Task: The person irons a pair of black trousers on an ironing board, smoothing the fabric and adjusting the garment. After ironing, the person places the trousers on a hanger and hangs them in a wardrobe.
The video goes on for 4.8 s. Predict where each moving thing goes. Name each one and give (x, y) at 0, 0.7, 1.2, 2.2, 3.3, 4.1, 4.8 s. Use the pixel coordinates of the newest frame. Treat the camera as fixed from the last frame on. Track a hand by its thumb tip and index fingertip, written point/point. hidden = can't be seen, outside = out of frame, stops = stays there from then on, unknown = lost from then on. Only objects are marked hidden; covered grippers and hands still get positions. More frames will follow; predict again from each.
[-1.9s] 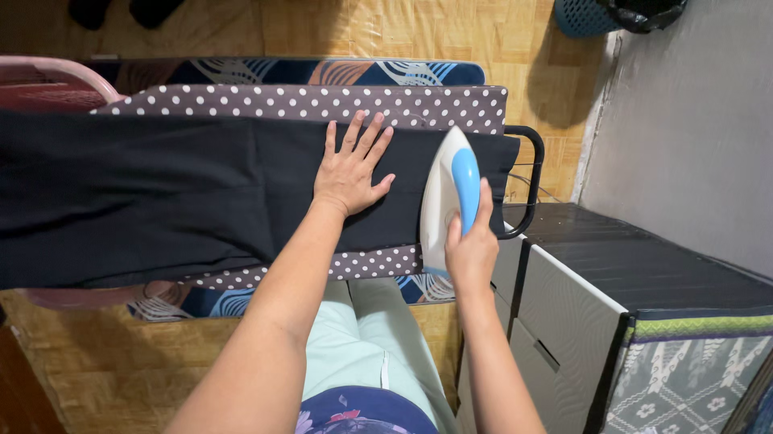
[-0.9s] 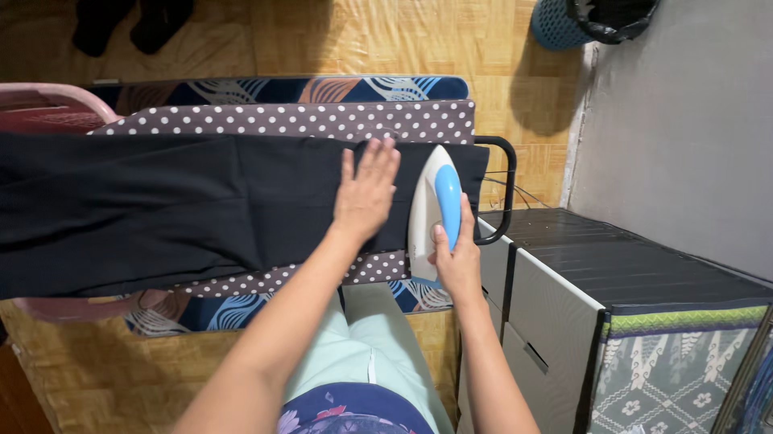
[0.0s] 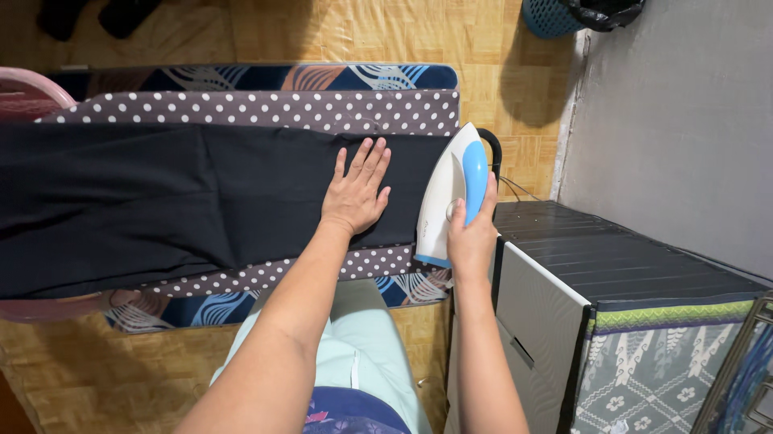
white and blue clothes iron: (453, 195) (336, 213) (324, 182) (307, 225) (247, 180) (247, 224) (295, 208)
left hand: (386, 189)/(385, 148) (290, 175)/(290, 141) (293, 175)/(292, 138) (289, 173)/(286, 133) (214, 122)/(211, 119) (210, 125)/(206, 120) (289, 177)/(301, 141)
right hand: (461, 197)/(497, 168) (337, 231)/(354, 189) (331, 197)/(354, 151) (315, 246)/(339, 205) (249, 203)/(268, 151) (254, 259)/(262, 210) (297, 221)/(348, 196)

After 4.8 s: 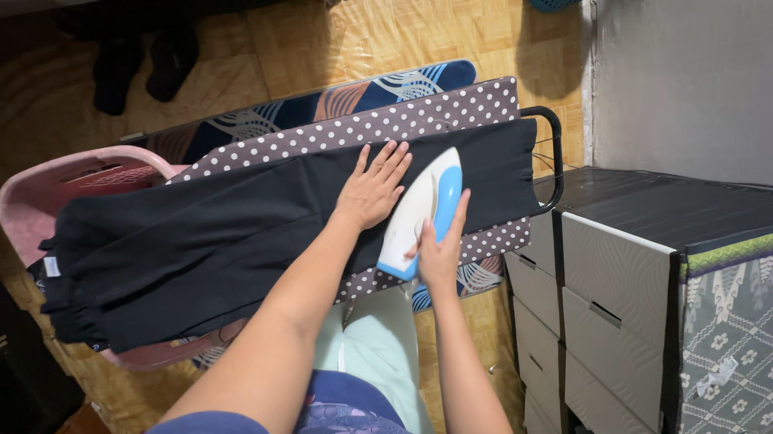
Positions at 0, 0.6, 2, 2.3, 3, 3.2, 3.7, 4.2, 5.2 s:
white and blue clothes iron: (424, 213) (457, 168) (508, 191) (501, 201) (491, 165) (442, 216) (344, 172) (369, 257) (370, 252)
left hand: (403, 189)/(409, 154) (402, 186)/(410, 153) (403, 185)/(412, 151) (403, 186)/(412, 152) (405, 188)/(412, 153) (383, 156)/(389, 134) (299, 150)/(291, 151) (301, 151)/(295, 155) (229, 175)/(221, 164)
right hand: (428, 224)/(469, 193) (468, 172)/(502, 133) (523, 191)/(563, 166) (505, 217)/(546, 178) (500, 181)/(529, 137) (455, 234)/(469, 186) (354, 185)/(363, 129) (378, 285)/(386, 234) (384, 265)/(393, 216)

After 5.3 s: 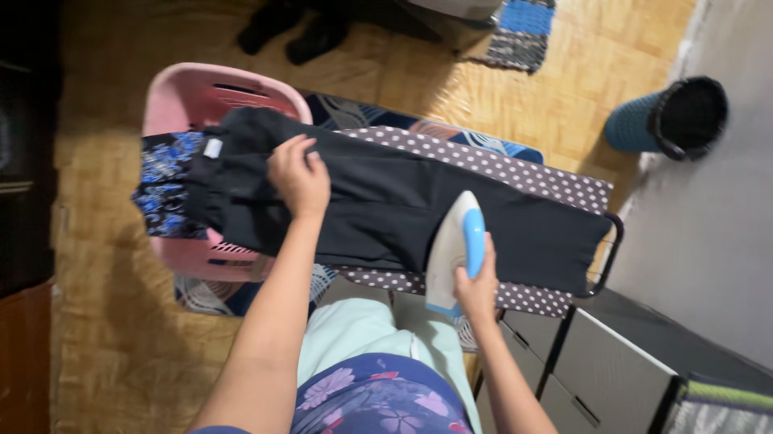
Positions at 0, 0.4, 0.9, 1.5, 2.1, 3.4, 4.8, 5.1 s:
white and blue clothes iron: (457, 253) (465, 245) (504, 264) (567, 308) (577, 317) (516, 295) (524, 289) (524, 289)
black trousers: (389, 210) (382, 209) (378, 208) (405, 247) (418, 229) (420, 224) (431, 197) (436, 107)
left hand: (315, 157)/(311, 145) (261, 201)/(234, 195) (272, 203)/(252, 201) (604, 290)/(607, 280) (505, 303)/(509, 294) (396, 193)/(401, 171) (303, 121)/(303, 109) (257, 71)/(260, 66)
right hand: (463, 269)/(489, 233) (467, 263)/(497, 227) (513, 284)/(546, 253) (590, 334)/(623, 308) (603, 345)/(631, 313) (536, 325)/(528, 308) (606, 202)/(603, 195) (683, 142)/(676, 142)

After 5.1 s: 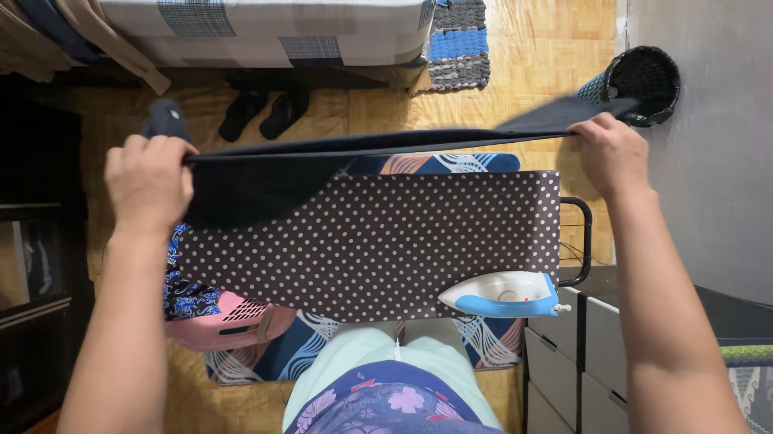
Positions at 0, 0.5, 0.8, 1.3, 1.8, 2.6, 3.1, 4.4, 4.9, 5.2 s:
white and blue clothes iron: (502, 294) (502, 294) (502, 294) (502, 294) (493, 292) (427, 264) (338, 265) (462, 256) (491, 261) (396, 228)
black trousers: (338, 159) (379, 236) (375, 243) (370, 238) (356, 235) (362, 233) stops
left hand: (185, 164)/(186, 161) (280, 307)/(278, 295) (280, 312)/(282, 302) (213, 261)/(187, 263) (203, 267)/(177, 271) (285, 280)/(249, 230) (259, 266)/(257, 235) (336, 275)/(320, 248) (354, 287)/(313, 253) (350, 283)/(312, 247)
right hand: (579, 134)/(574, 136) (545, 251)/(541, 245) (547, 261)/(543, 255) (465, 281)/(471, 271) (499, 316)/(500, 296) (426, 284)/(431, 276) (336, 281)/(341, 278) (472, 268)/(474, 261) (497, 273)/(501, 264) (401, 236)/(407, 230)

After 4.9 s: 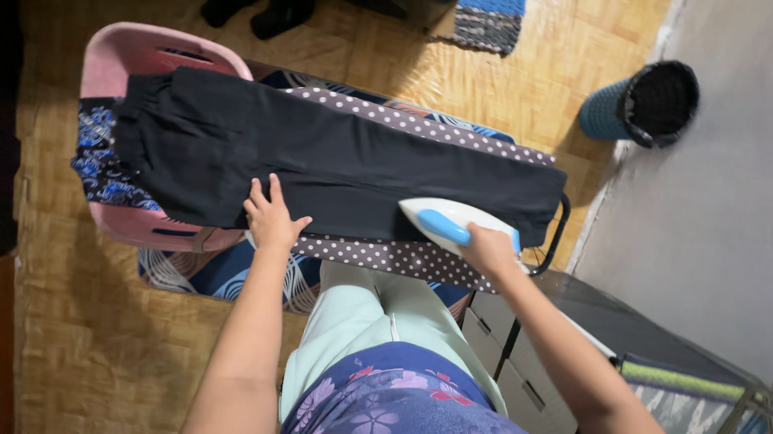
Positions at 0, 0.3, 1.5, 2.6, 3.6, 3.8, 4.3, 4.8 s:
white and blue clothes iron: (459, 229) (365, 168) (308, 121) (364, 138) (521, 171) (451, 176) (501, 217) (462, 224)
left hand: (308, 222)/(271, 174) (305, 216)/(270, 168) (213, 86)/(212, 81) (291, 115)/(296, 101) (383, 149)/(365, 113) (384, 148)/(367, 114) (381, 148)/(368, 112) (302, 183)/(276, 151)
right hand: (461, 243)/(467, 234) (370, 180)/(379, 175) (319, 140)/(324, 136) (371, 154)/(379, 148) (529, 187)/(535, 179) (457, 195)/(459, 184) (507, 231)/(512, 227) (467, 236)/(475, 228)

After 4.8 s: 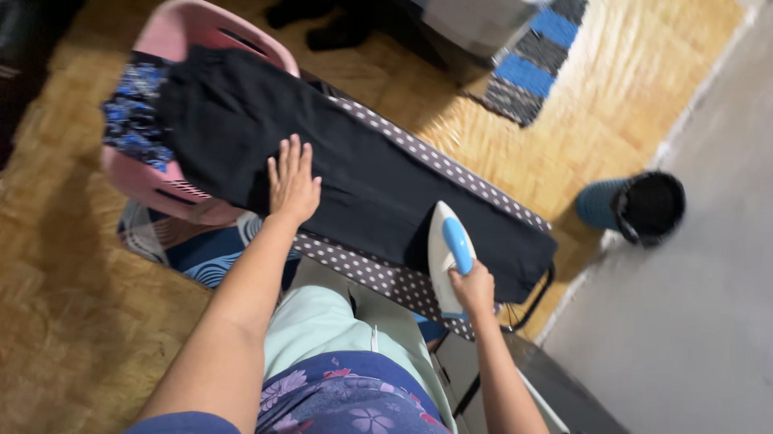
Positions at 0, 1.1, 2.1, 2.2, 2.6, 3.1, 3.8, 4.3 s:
white and blue clothes iron: (452, 258) (299, 174) (354, 225) (357, 239) (383, 217) (420, 204) (440, 223) (466, 182)
left hand: (319, 180)/(305, 144) (193, 122)/(174, 114) (192, 118)/(173, 106) (236, 139)/(226, 125) (363, 187)/(368, 166) (405, 165)/(406, 137) stops
right hand: (453, 270)/(462, 265) (307, 182)/(318, 171) (362, 243)/(373, 243) (362, 254)/(372, 253) (388, 230)/(407, 209) (423, 214)/(446, 180) (441, 238)/(465, 208) (469, 190)/(497, 163)

